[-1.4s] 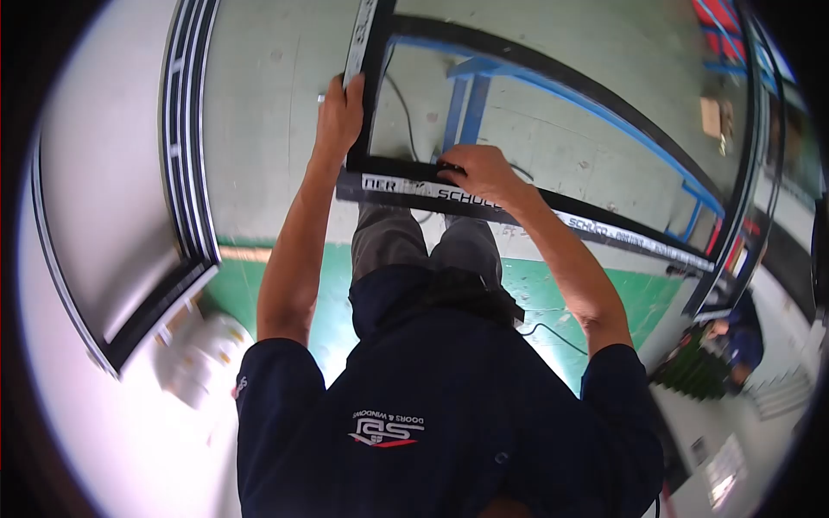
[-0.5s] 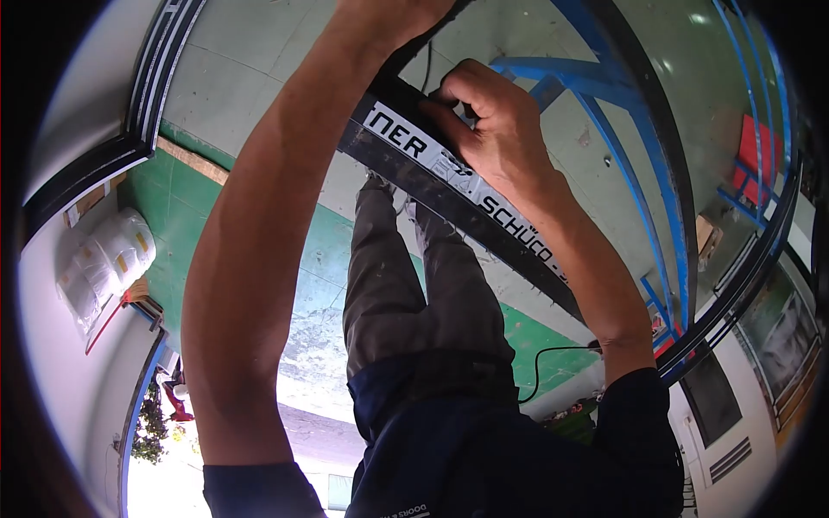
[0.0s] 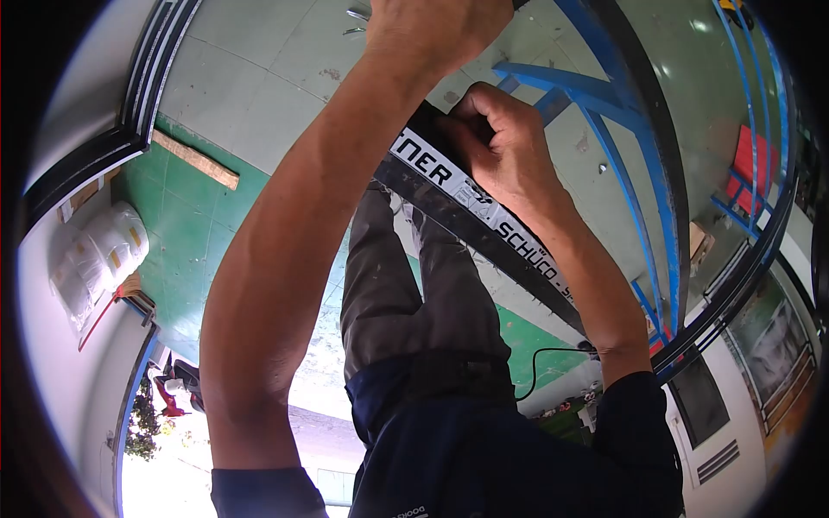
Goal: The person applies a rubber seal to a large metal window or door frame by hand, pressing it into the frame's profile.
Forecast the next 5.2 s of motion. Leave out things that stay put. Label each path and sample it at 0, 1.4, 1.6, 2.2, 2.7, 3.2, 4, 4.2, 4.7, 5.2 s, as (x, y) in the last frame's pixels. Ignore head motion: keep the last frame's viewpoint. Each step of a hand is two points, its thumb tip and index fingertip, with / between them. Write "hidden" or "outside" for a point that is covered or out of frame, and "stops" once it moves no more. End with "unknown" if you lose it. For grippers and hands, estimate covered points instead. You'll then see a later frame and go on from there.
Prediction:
black rubber seal strip: (447, 122) (456, 124) (452, 115) (522, 201) (444, 121) (490, 170) (439, 118) (438, 118) (457, 136) (492, 158)
right hand: (442, 129)/(463, 128) (441, 125)/(454, 121) (438, 118)/(444, 111) (531, 201)/(512, 208) (437, 113)/(441, 135) (492, 166)/(485, 181) (434, 123)/(432, 133) (439, 125)/(435, 133) (455, 131)/(445, 145) (486, 175)/(485, 155)

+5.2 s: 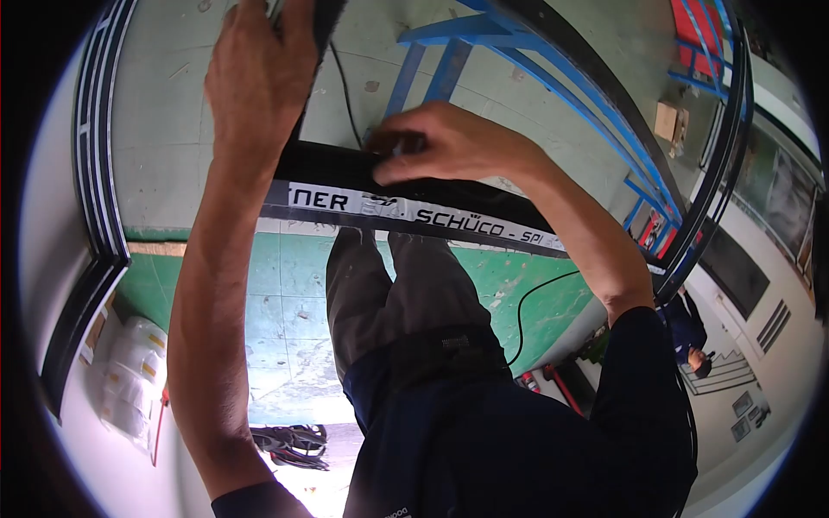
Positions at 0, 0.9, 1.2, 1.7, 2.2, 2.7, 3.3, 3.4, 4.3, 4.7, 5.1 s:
black rubber seal strip: (382, 158) (454, 179) (456, 178) (458, 180) (464, 184) (478, 189) (475, 187) (478, 188) stops
left hand: outside (409, 167)/(413, 166) (423, 166)/(416, 168) (440, 174)/(428, 181) (447, 181)/(437, 185) (452, 178)/(444, 180) (454, 177)/(443, 181) (457, 181)/(444, 187) (476, 189)/(471, 185) (469, 187)/(463, 188) (470, 185)/(458, 187)
right hand: (381, 178)/(378, 157) (493, 186)/(493, 177) (497, 192)/(498, 186) (484, 188)/(489, 182) (486, 195)/(491, 189) (514, 207)/(512, 203) (505, 206)/(503, 196) (508, 207)/(506, 197) (504, 202)/(498, 190) stops

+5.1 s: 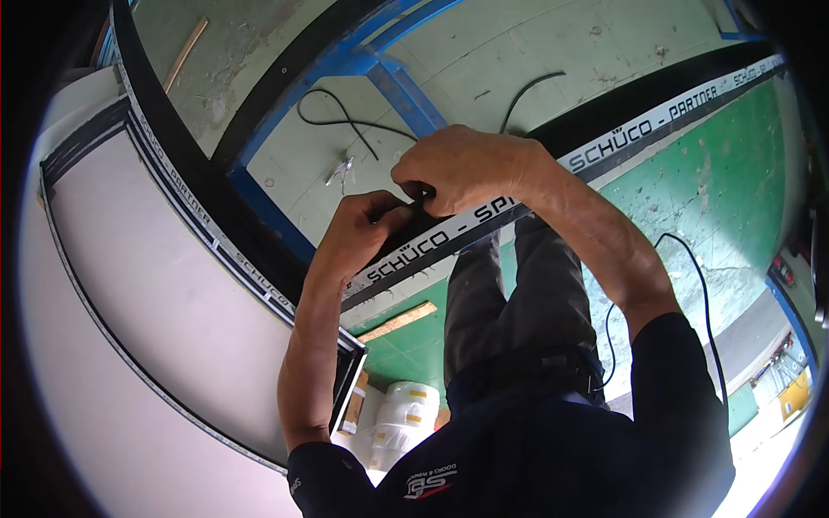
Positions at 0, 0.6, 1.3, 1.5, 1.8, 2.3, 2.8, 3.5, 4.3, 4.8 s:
black rubber seal strip: (417, 205) (501, 150) (546, 127) (481, 162) (484, 165) (479, 167) (452, 183) (453, 185) (490, 160) (469, 172)
left hand: (404, 214)/(408, 217) (387, 212)/(384, 197) (346, 217)/(337, 208) (338, 242)/(302, 268) (338, 270)/(314, 310) (350, 271)/(330, 280) (349, 274)/(329, 295) (349, 270)/(308, 289) (347, 273)/(321, 299) (352, 275)/(326, 306)
right hand: (436, 200)/(429, 189) (592, 122)/(585, 94) (570, 123)/(575, 100) (499, 158)/(505, 134) (496, 163)/(504, 139) (487, 164)/(495, 144) (462, 181)/(466, 160) (463, 180)/(468, 163) (501, 160)/(510, 136) (483, 169)/(489, 152)

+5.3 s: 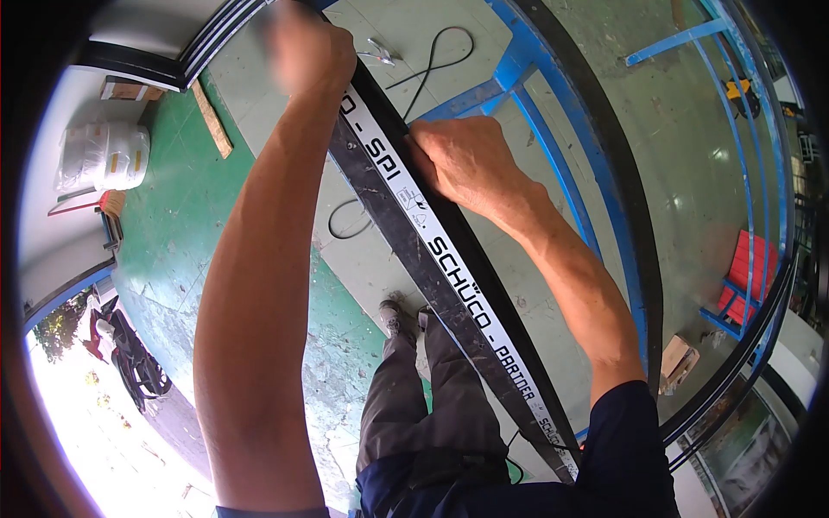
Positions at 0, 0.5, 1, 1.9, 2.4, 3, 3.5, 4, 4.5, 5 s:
black rubber seal strip: (408, 132) (427, 167) (439, 182) (453, 204) (471, 240) (506, 299) (508, 297) (490, 275) (484, 263) (475, 242)
left hand: (312, 25)/(278, 7) (309, 31)/(279, 9) (305, 28)/(277, 8) (311, 25)/(276, 9) (314, 20)/(279, 7) (316, 21)/(281, 4) (415, 165)/(355, 121) (412, 164)/(350, 125) stops
right hand: (414, 147)/(429, 150) (429, 174)/(453, 185) (440, 190)/(462, 201) (449, 213)/(473, 223) (470, 245)/(489, 252) (505, 303)/(521, 312) (506, 305)/(523, 311) (492, 281)/(505, 283) (486, 269)/(505, 274) (475, 254)/(491, 257)

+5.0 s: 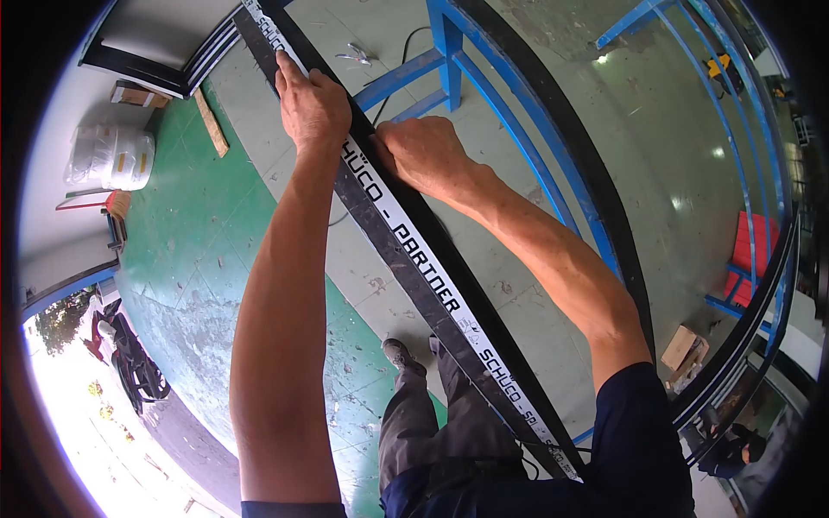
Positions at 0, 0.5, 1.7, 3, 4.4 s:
black rubber seal strip: (374, 133) (363, 118) (341, 89) (437, 227) (474, 282)
right hand: (374, 143)/(395, 152) (361, 122)/(381, 132) (346, 95)/(352, 101) (437, 236)/(460, 241) (474, 291)/(492, 294)

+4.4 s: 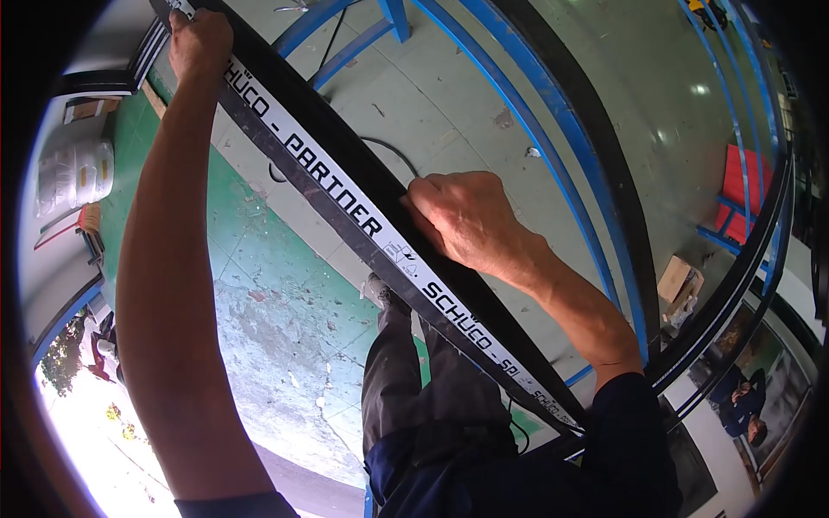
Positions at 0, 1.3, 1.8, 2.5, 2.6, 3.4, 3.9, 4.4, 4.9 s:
black rubber seal strip: (407, 197) (225, 6) outside outside outside outside (229, 6) stops
left hand: (200, 12)/(179, 17) (165, 25)/(146, 2) outside outside outside outside outside stops
right hand: (410, 208)/(432, 210) (222, 7)/(232, 14) outside outside outside (270, 41)/(287, 43) (278, 32)/(290, 52) (276, 43)/(282, 61) (288, 42)/(284, 67)

